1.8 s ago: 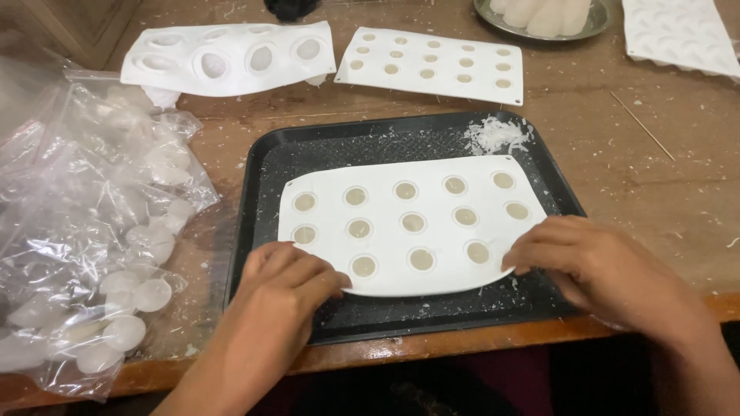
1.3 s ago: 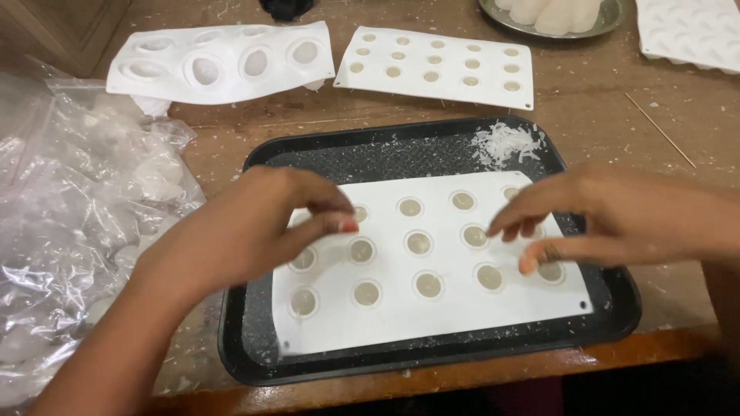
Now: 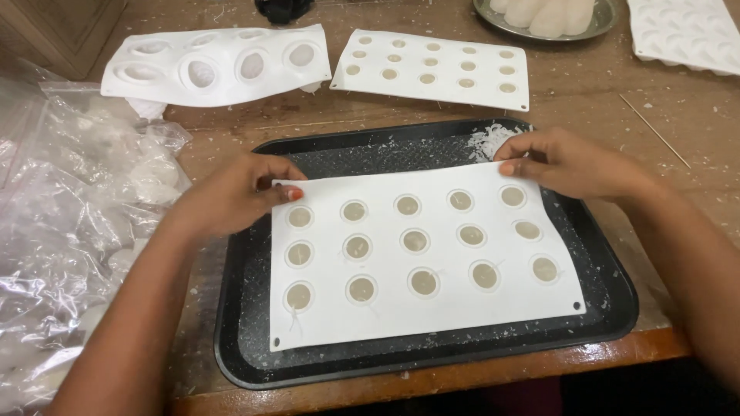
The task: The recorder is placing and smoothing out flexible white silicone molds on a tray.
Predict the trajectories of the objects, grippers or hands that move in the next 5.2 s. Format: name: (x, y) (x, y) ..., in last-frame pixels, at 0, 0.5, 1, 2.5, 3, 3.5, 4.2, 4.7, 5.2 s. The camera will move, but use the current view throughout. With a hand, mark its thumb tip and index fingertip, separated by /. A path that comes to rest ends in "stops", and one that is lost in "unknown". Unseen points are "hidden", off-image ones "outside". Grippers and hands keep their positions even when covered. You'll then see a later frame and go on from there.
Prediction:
white silicone mold with small round cavities: (416, 245) (417, 242) (414, 253) (412, 256) (413, 247) (415, 253) (416, 258) (459, 249) (671, 180)
left hand: (302, 196)/(308, 197) (292, 194)/(302, 190) (300, 204)/(299, 201) (287, 212)/(290, 202) (332, 199)/(321, 189) (330, 200)/(330, 192) (278, 222)/(255, 217) (339, 182)/(326, 183) (607, 77)/(598, 75)
right hand: (505, 170)/(499, 175) (522, 161)/(511, 168) (504, 175)/(500, 181) (504, 167)/(500, 178) (468, 174)/(475, 167) (472, 168)/(484, 186) (533, 187)/(543, 170) (622, 211)/(617, 222) outside

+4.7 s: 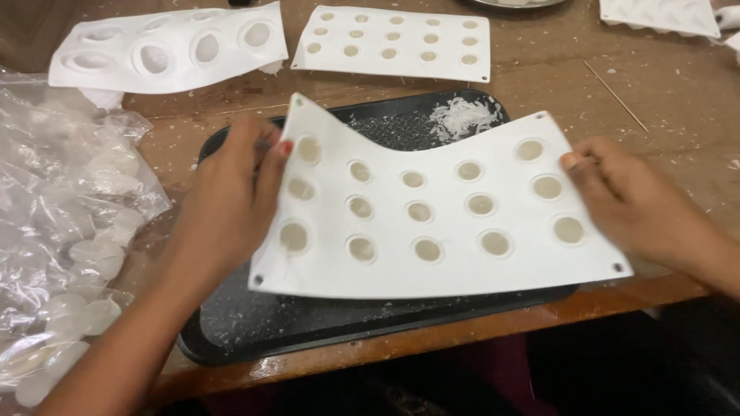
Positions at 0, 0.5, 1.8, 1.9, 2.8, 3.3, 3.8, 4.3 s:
white silicone mold with small round cavities: (420, 215) (636, 144) (637, 129) stops
white silicone mold with wide round cavities: hidden hidden hidden (225, 38) (297, 126) (306, 154) (319, 159) (324, 154)
black plastic tray: (376, 220) (376, 220) (337, 210) (330, 204) (341, 226) (329, 231) (347, 222) (350, 210)
left hand: (291, 147)/(280, 151) (570, 41)/(562, 39) (163, 202)/(161, 212) (150, 187)/(149, 196) (142, 204)/(137, 207) (144, 226)/(144, 226) (163, 223)/(165, 221) (175, 213)/(171, 213)
right hand: (577, 169)/(575, 182) outside (536, 132)/(553, 137) (529, 117)/(542, 113) (506, 116)/(523, 123) (529, 150)/(545, 156) (536, 163)/(551, 175) (526, 154)/(543, 172)

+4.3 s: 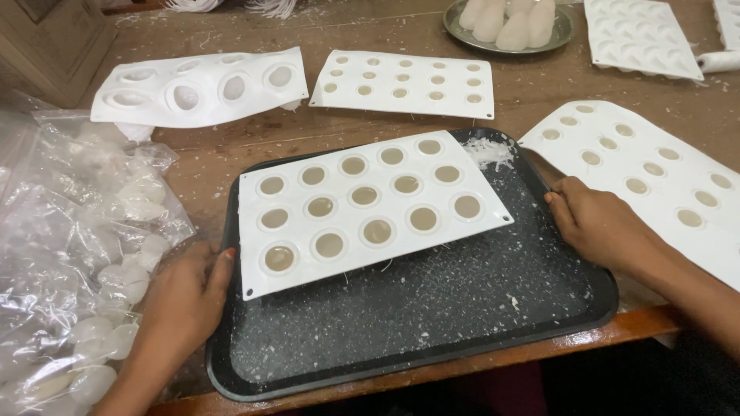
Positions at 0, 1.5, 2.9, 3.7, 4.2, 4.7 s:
white silicone mold with wide round cavities: (365, 199) (368, 198) (411, 242) (412, 244) (404, 237) (403, 242)
left hand: (227, 253)/(220, 253) (248, 189)/(242, 207) (274, 219)/(269, 229) (292, 195)/(299, 205) (272, 185)/(278, 191) (273, 191)/(273, 195)
right hand: (549, 197)/(564, 213) (473, 155)/(477, 163) (527, 197)/(543, 208) (501, 160)/(500, 164) (491, 146)/(489, 157) (488, 157)/(489, 163)

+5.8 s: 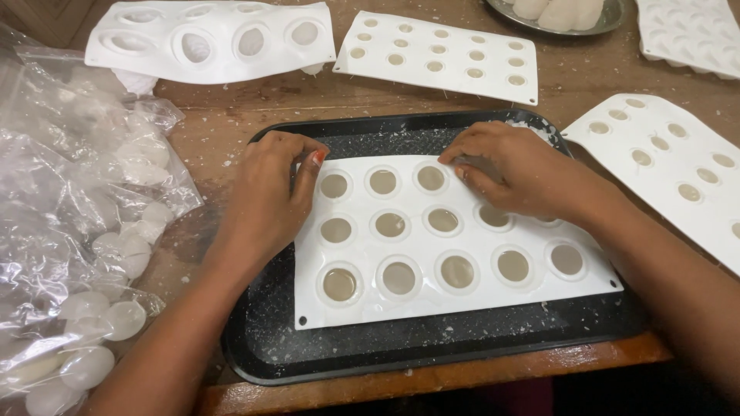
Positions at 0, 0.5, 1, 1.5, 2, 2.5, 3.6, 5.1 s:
left hand: (314, 156)/(317, 152) (312, 154)/(317, 152) (315, 157)/(318, 153) (320, 161)/(320, 155) (319, 163)/(319, 155) (311, 158)/(309, 154) (306, 161)/(304, 154) (305, 171)/(299, 163)
right hand: (459, 176)/(445, 162) (462, 179)/(447, 163) (477, 179)/(456, 165) (482, 184)/(461, 171) (494, 195)/(475, 192) (487, 195)/(469, 191) (484, 149)/(486, 144) (475, 167)/(470, 156)

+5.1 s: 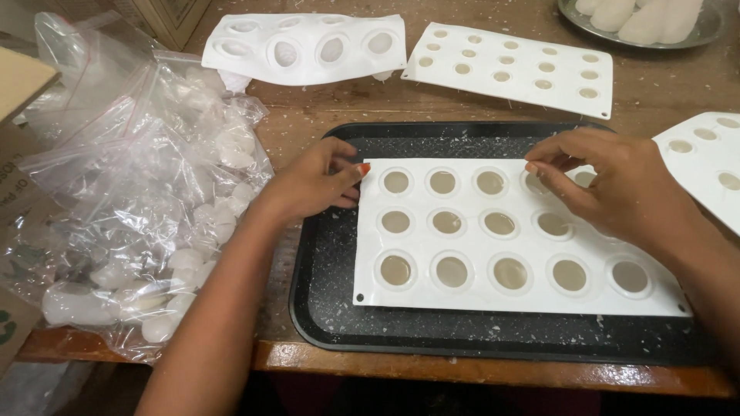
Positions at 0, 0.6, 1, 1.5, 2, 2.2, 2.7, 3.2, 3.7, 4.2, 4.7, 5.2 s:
left hand: (365, 169)/(360, 161) (346, 235)/(357, 155) (347, 232)/(363, 152) (351, 221)/(364, 159) (353, 220)/(354, 151) (354, 223)/(368, 150) (367, 219)/(370, 156) (363, 194)/(360, 161) (364, 199)/(367, 165) (366, 191)/(369, 168) (382, 207)/(366, 202) (367, 212)/(364, 211)
right hand: (538, 174)/(534, 163) (536, 173)/(534, 163) (529, 179)/(527, 169) (527, 183)/(527, 173) (526, 183)/(526, 173) (528, 185)/(528, 173) (459, 205)/(449, 191) (405, 197)/(357, 194) (409, 194)/(358, 198) (437, 154)/(422, 150) (604, 140)/(603, 128) (591, 142)/(588, 130)

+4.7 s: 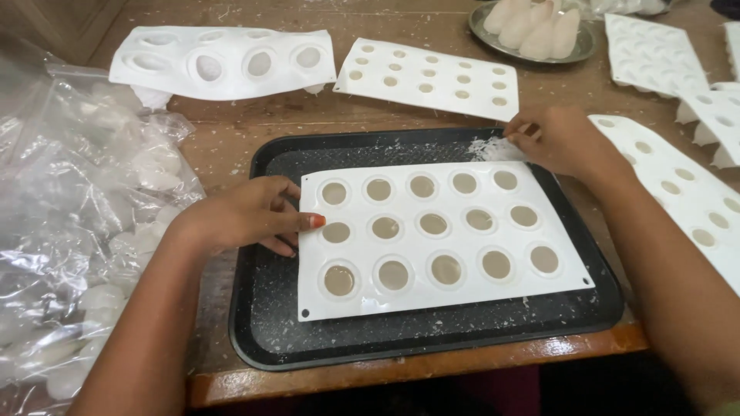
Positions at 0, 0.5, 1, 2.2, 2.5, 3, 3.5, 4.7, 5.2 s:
small wooden toothpick: hidden hidden hidden hidden (294, 169) (302, 141) (468, 147) (483, 159) (493, 174)
left hand: (323, 214)/(306, 212) (308, 221)/(305, 221) (282, 191)/(291, 190) (316, 150)/(312, 130) (304, 183)/(292, 165) (290, 158)/(286, 154) (448, 164)/(426, 140) (330, 164)/(340, 159) (329, 163)/(338, 161)
right hand: (510, 141)/(508, 132) (500, 143)/(497, 133) (493, 148)/(488, 136) (390, 129)/(387, 123) (515, 130)/(511, 124) (532, 118)/(526, 109) (498, 141)/(487, 133) (508, 160)/(484, 144) (517, 170)/(496, 163)

